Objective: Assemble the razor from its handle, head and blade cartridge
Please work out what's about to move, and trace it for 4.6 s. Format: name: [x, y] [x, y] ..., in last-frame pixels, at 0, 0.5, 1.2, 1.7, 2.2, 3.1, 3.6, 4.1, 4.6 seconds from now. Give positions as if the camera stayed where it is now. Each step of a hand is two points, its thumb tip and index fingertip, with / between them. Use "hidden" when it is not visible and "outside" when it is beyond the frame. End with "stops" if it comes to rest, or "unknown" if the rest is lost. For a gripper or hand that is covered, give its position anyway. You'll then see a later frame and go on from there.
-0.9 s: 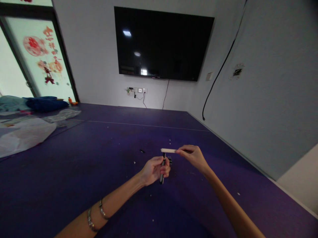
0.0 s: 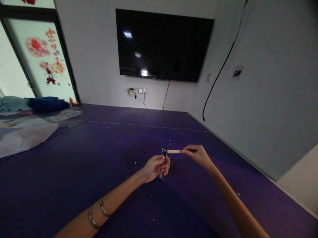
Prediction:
black and silver razor handle: [163, 166] [159, 160] [162, 155] [161, 156] [162, 156] [158, 158] [157, 152] [160, 153] hidden
long white stick: [178, 151] [180, 145] [172, 157] [177, 152] [179, 151] [169, 157] [162, 166] [164, 162] [162, 167]
left hand: [166, 157]/[168, 164] [163, 153]/[164, 155] [164, 157]/[166, 158] [164, 157]/[165, 160] [165, 158]/[165, 161] [163, 152]/[162, 155] stops
right hand: [182, 151]/[182, 154] [185, 147]/[183, 149] [179, 154]/[176, 157] [183, 152]/[180, 154] [185, 153]/[183, 156] [169, 165]/[166, 172] [163, 170]/[161, 180] [162, 171]/[160, 181] [162, 173]/[160, 183]

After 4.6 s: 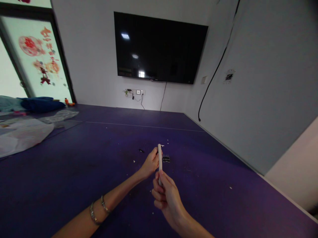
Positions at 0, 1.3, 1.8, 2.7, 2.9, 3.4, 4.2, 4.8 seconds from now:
black and silver razor handle: hidden [158, 151] [158, 152] [156, 157] [155, 158] [157, 163] stops
long white stick: [160, 163] [165, 159] [166, 161] [169, 134] [167, 140] [163, 149] [165, 150] [166, 150]
right hand: [160, 168]/[159, 178] [164, 167]/[163, 176] [166, 166]/[163, 173] [171, 142]/[169, 144] [171, 142]/[170, 145] [166, 148]/[168, 153] [167, 150]/[169, 154] [168, 151]/[168, 154]

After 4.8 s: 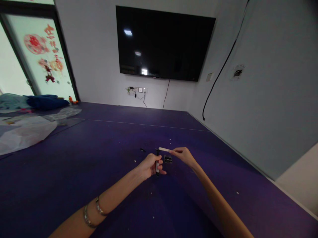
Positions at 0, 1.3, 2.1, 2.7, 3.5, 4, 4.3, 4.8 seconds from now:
black and silver razor handle: [158, 163] [158, 165] [156, 162] [156, 152] [157, 154] [156, 154] stops
long white stick: [168, 150] [165, 151] [171, 149] [178, 155] [162, 175] stops
left hand: [161, 157]/[162, 159] [163, 158]/[162, 160] [163, 152]/[162, 154] [163, 147]/[164, 146] [164, 148]/[165, 148] [162, 149]/[164, 148] stops
right hand: [171, 151]/[171, 154] [170, 150]/[170, 153] [175, 152]/[173, 149] [177, 150]/[178, 155] [163, 167]/[162, 165] [167, 158]/[168, 161] [170, 157]/[168, 156] [170, 158]/[167, 158]

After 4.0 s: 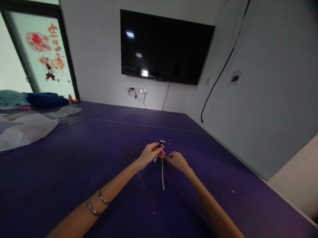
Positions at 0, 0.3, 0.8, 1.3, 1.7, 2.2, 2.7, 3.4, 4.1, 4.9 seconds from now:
blade cartridge with green strip: hidden hidden [167, 158] [167, 152] [168, 149] [167, 144] [164, 144] [163, 145] [163, 145] [163, 142]
left hand: [163, 148]/[164, 148] [162, 149]/[163, 148] [162, 150]/[163, 149] [162, 150]/[163, 149] [161, 150]/[162, 149] [162, 152]/[164, 150] [168, 158]/[164, 156] [168, 158]/[163, 156] [167, 158]/[163, 156] [166, 154]/[162, 152]
right hand: [167, 158]/[167, 161] [170, 157]/[167, 156] [169, 159]/[166, 158] [170, 152]/[167, 153] [173, 151]/[168, 149] [171, 147]/[168, 144] [170, 145]/[166, 144] [169, 146]/[165, 146] [170, 147]/[165, 147] [170, 145]/[166, 142]

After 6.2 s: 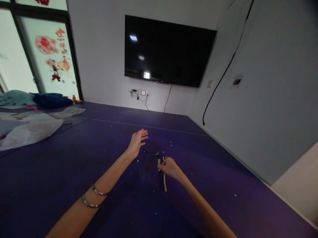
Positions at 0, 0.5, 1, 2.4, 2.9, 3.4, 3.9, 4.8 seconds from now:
black and silver razor handle: [159, 165] [158, 170] stops
dark blade cartridge: [145, 151] [145, 151] [145, 151] [145, 151] [147, 149] [164, 155] [168, 159] [170, 157]
left hand: [144, 129]/[148, 132] [143, 130]/[149, 132] [146, 141]/[148, 141] [143, 150]/[144, 151] [146, 149]/[147, 149] [162, 157]/[163, 157] [165, 160]/[166, 160] [170, 166]/[168, 159]
right hand: [159, 165]/[163, 173] [157, 171]/[159, 173] [176, 158]/[176, 160] [180, 162]/[179, 159] [180, 162]/[179, 159] [180, 161]/[179, 158] [171, 157]/[169, 158] [174, 158]/[172, 157]

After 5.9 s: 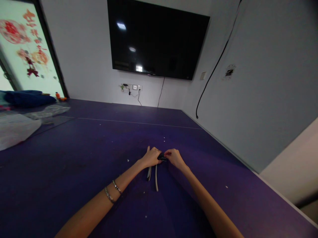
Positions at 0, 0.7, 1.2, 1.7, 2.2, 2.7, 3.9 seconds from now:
black and silver razor handle: [150, 172] [150, 172] [150, 172] [150, 169] [151, 166] [159, 160] hidden
blade cartridge with green strip: [151, 156] [151, 156] [151, 156] [150, 155] [151, 155] [160, 147] hidden
left hand: [162, 161]/[162, 157] [161, 162]/[162, 158] [154, 147]/[154, 143] [153, 169]/[147, 172] [152, 169]/[149, 171] [160, 163]/[157, 165] [159, 173]/[154, 174]
right hand: [166, 155]/[163, 156] [167, 154]/[165, 154] [170, 154]/[168, 153] [171, 154]/[168, 154] [170, 153]/[169, 152] [163, 156]/[162, 155] unknown

